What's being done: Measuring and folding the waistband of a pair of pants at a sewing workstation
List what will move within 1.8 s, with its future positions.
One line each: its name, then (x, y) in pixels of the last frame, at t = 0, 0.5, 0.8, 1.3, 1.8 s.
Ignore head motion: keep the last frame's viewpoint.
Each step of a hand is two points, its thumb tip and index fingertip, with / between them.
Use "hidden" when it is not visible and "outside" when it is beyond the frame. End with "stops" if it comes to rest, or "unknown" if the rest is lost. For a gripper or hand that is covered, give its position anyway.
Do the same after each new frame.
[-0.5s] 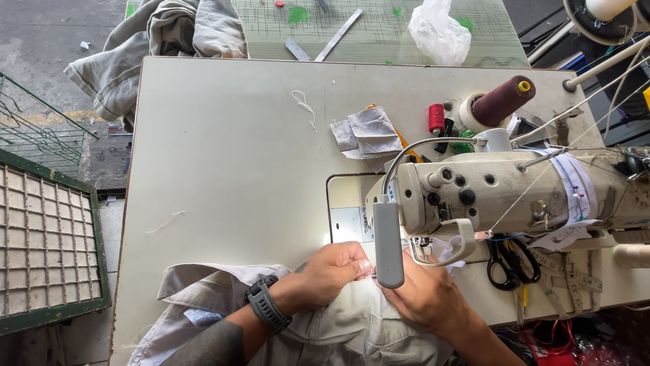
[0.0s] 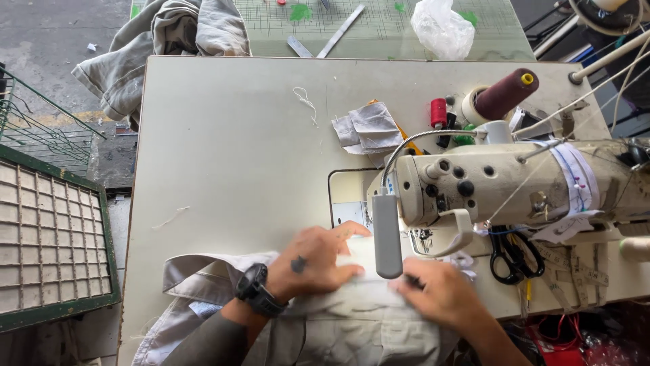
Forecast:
light grey pants: (320, 310) (325, 312) (334, 314) (331, 318) (329, 316)
small black thread snips: (413, 282) (401, 288) (403, 284) (389, 292) (405, 280)
left hand: (352, 262)/(351, 240) (375, 293)/(355, 279) (368, 271)/(348, 280) (367, 253)/(348, 268) (385, 298)/(379, 292)
right hand: (398, 284)/(410, 286) (386, 284)/(387, 271) (389, 281)/(386, 273) (392, 286)/(380, 280) (389, 273)/(392, 281)

